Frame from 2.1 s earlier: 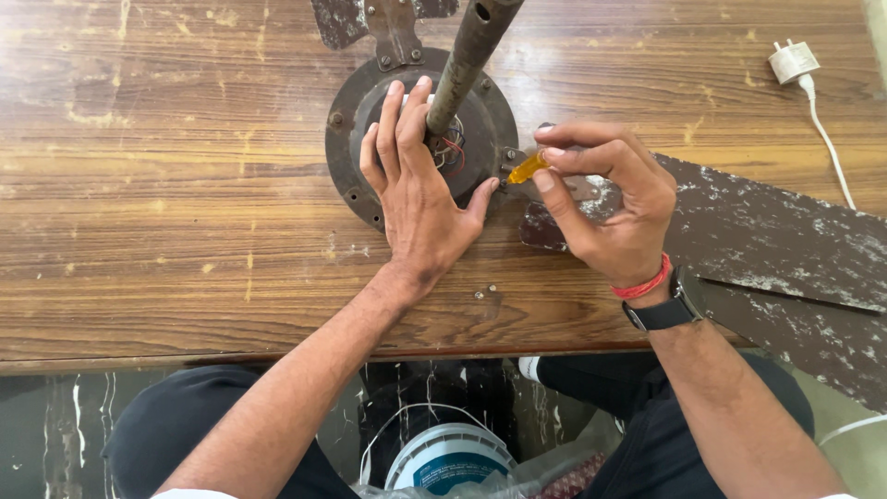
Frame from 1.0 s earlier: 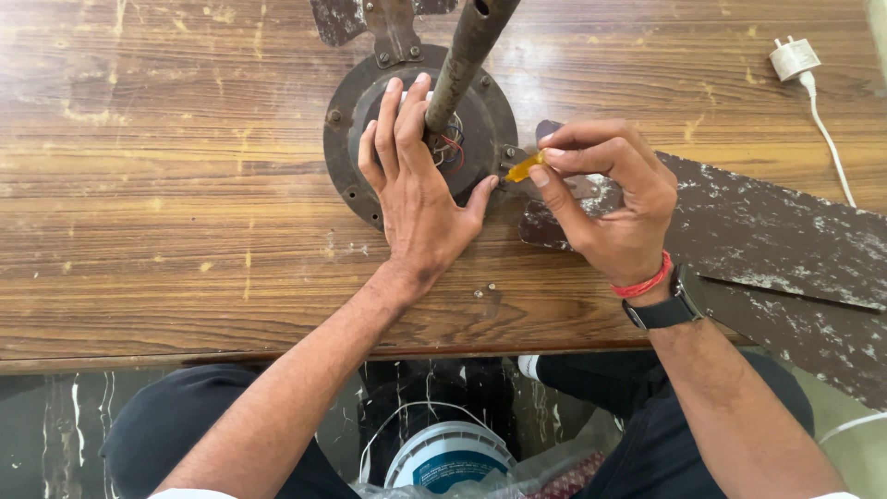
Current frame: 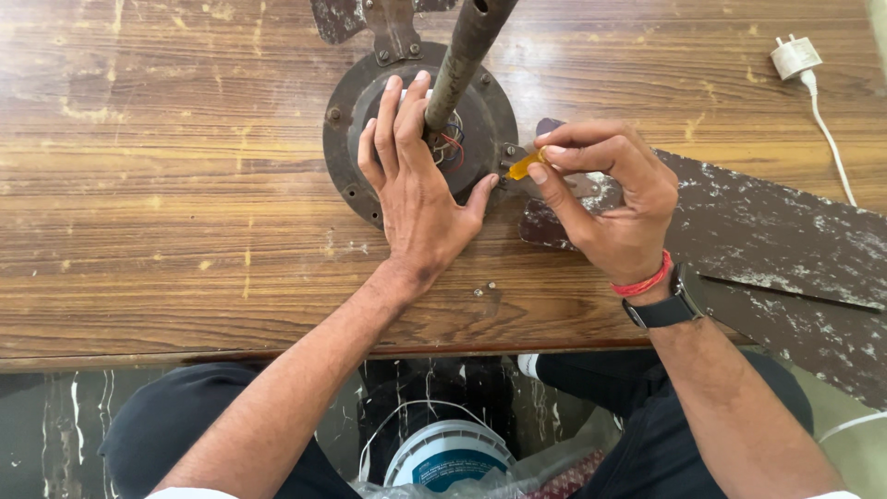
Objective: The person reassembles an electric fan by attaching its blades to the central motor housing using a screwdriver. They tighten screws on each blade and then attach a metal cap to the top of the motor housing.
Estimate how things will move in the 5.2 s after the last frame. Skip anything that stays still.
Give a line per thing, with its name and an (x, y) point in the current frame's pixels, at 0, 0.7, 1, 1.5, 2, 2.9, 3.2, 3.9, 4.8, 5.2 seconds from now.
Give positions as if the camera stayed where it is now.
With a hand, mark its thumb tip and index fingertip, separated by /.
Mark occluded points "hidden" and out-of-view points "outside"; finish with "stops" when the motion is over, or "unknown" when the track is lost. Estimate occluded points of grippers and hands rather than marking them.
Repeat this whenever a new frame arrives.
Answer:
yellow screwdriver: (527, 165) (527, 164) (527, 163) (524, 163) (525, 163) (541, 155) (599, 207) (550, 279) (617, 214) (622, 189)
ceiling fan motor with rod and attached blades: (420, 136) (420, 136) (420, 136) (420, 136) (420, 136) (420, 136) (420, 136) (431, 167) (441, 159) (446, 150)
brown speckled fan blade: (784, 324) (784, 324) (784, 324) (784, 324) (784, 324) (784, 324) (784, 324) (784, 324) (790, 305) (782, 297)
left hand: (489, 175)/(427, 99) (490, 174)/(428, 97) (490, 175)/(427, 99) (490, 175)/(427, 99) (488, 175)/(426, 98) (490, 174)/(422, 82) (487, 167)/(425, 76) (480, 158)/(432, 92) (471, 154)/(418, 83) (495, 238)/(404, 81)
right hand: (535, 167)/(558, 162) (530, 172)/(553, 160) (531, 170)/(557, 157) (530, 171)/(551, 155) (527, 171)/(552, 154) (555, 150)/(584, 129) (603, 167)/(581, 153) (512, 276)/(517, 260) (586, 205)/(596, 176) (585, 198)/(607, 157)

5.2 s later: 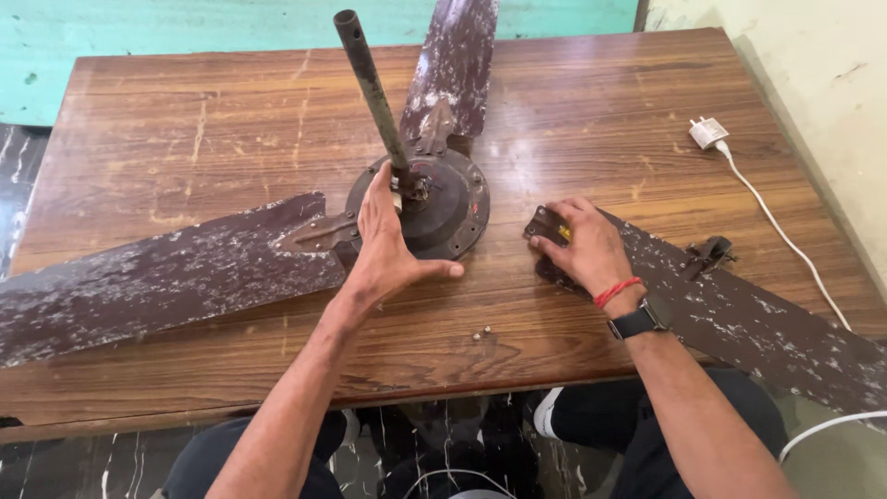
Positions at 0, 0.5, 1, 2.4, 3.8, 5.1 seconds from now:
yellow screwdriver: (564, 231) (559, 224) (510, 244) (515, 237) stops
ceiling fan motor with rod and attached blades: (417, 208) (421, 207) (418, 193) (415, 185) stops
brown speckled fan blade: (707, 308) (690, 291) (647, 289) (635, 283) stops
left hand: (461, 274)/(382, 161) (460, 273)/(408, 171) (463, 251)/(410, 167) (465, 245)/(399, 166) (462, 240)/(403, 165) (460, 232)/(403, 164)
right hand: (536, 241)/(549, 208) (523, 235)/(535, 197) (477, 245)/(490, 208) stops

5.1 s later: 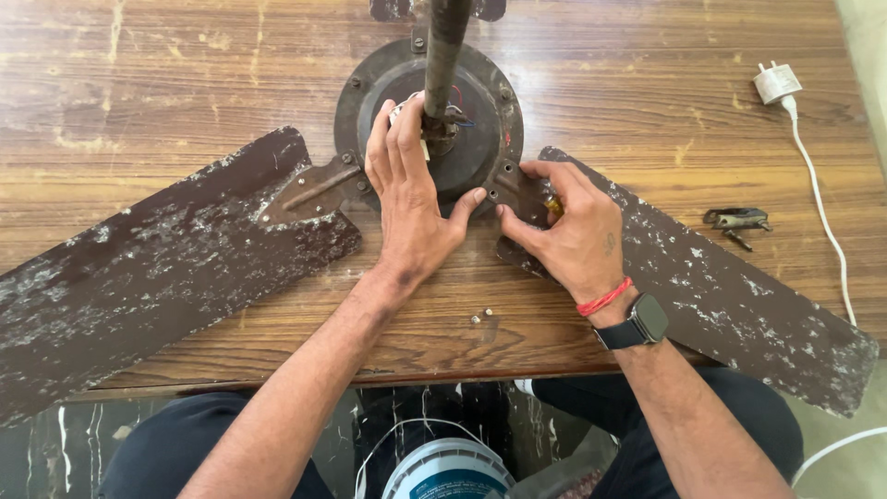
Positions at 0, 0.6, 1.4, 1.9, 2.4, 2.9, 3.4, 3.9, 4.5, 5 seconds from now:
yellow screwdriver: (552, 205) (553, 207) (552, 206) (553, 206) (552, 206) (551, 206) (550, 205) (549, 205) (547, 207) (524, 277)
right hand: (502, 207)/(526, 168) (501, 207)/(524, 167) (503, 207)/(525, 165) (503, 206)/(524, 165) (502, 206)/(523, 165) (500, 206)/(522, 166) (503, 206)/(524, 165) (502, 205)/(523, 165) (499, 206)/(522, 160) (492, 318)/(482, 296)

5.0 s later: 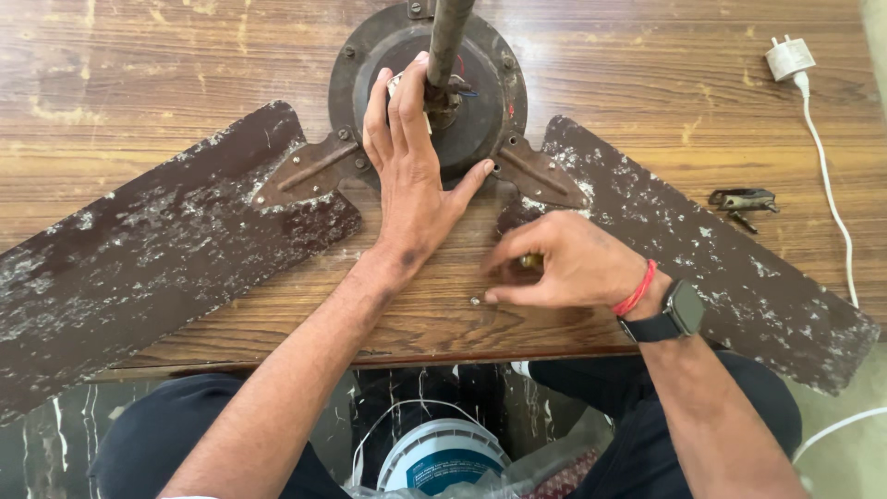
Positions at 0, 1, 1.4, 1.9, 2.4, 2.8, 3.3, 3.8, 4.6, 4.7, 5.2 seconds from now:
yellow screwdriver: (529, 259) (580, 170) (571, 168) (566, 167) (564, 165) (563, 162) (562, 160) (565, 163) (604, 146) (610, 151) (603, 140)
small metal screw: (488, 294) (527, 148) (527, 133) (515, 141) stops
right hand: (495, 300)/(485, 277) (536, 157)/(530, 140) (530, 147)/(527, 120) (525, 148)/(521, 131) (521, 148)/(519, 131) (518, 143)/(520, 130) (512, 146)/(522, 127) (525, 144)/(517, 128) (598, 136)/(566, 94) (614, 119)/(592, 75) (621, 116)/(610, 68)

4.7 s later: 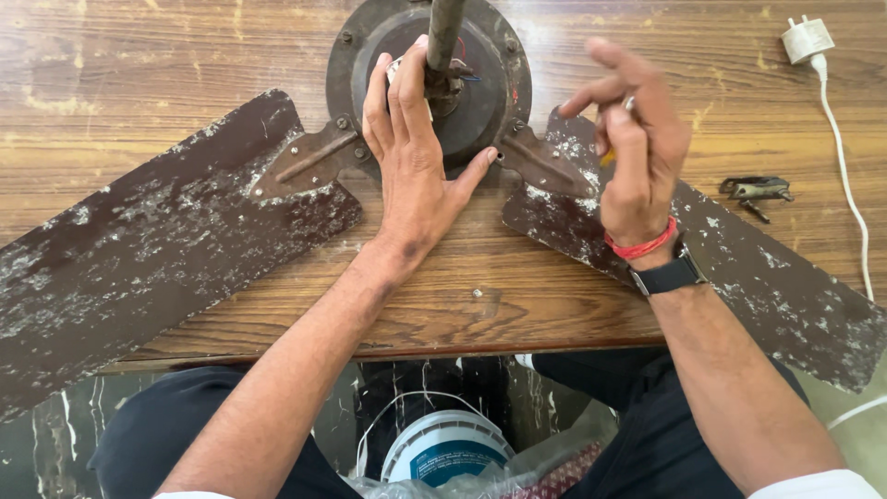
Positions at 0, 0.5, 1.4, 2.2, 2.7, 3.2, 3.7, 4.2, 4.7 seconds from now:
yellow screwdriver: (617, 136) (609, 125) (568, 109) (566, 110) (563, 109) (552, 109) (552, 112) stops
right hand: (620, 102)/(597, 58) (628, 100)/(616, 51) (577, 106)/(608, 84) (572, 108)/(599, 94) (569, 110)/(595, 95) (568, 113)/(572, 85) (568, 113)/(586, 101) (563, 116)/(583, 108) (558, 118)/(577, 113)

